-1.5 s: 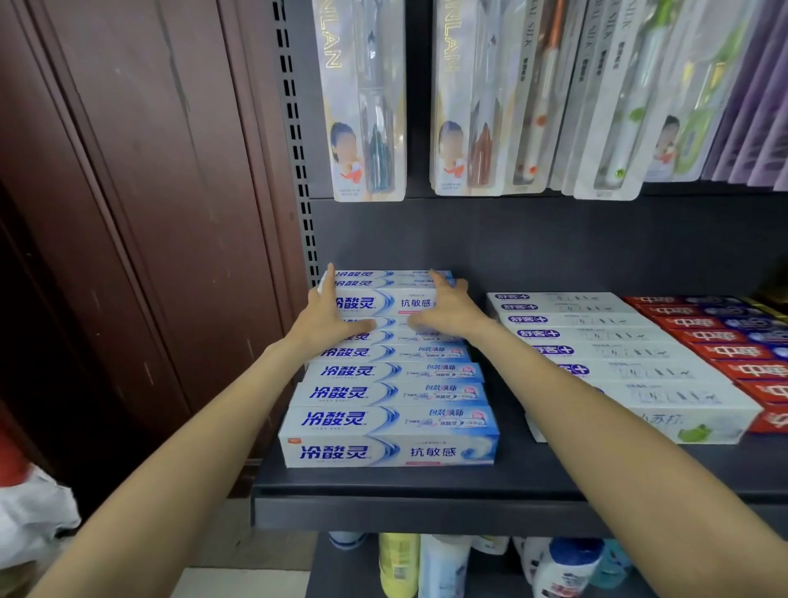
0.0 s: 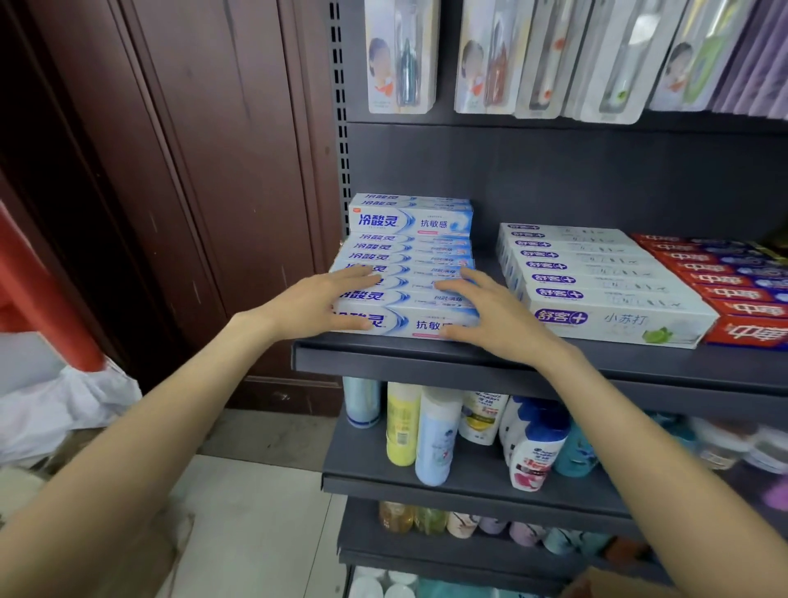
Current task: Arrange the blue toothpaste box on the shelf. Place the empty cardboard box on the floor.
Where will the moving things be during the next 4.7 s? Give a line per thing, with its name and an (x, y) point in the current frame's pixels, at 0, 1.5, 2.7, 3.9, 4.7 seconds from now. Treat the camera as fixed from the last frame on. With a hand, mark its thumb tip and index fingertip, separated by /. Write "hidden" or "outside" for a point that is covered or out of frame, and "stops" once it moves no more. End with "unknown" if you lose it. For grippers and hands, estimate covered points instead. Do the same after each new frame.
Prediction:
empty brown cardboard box: (622, 587) outside outside hidden hidden
left hand: (371, 323)/(381, 273) outside outside unknown
right hand: (436, 329)/(433, 278) outside outside unknown

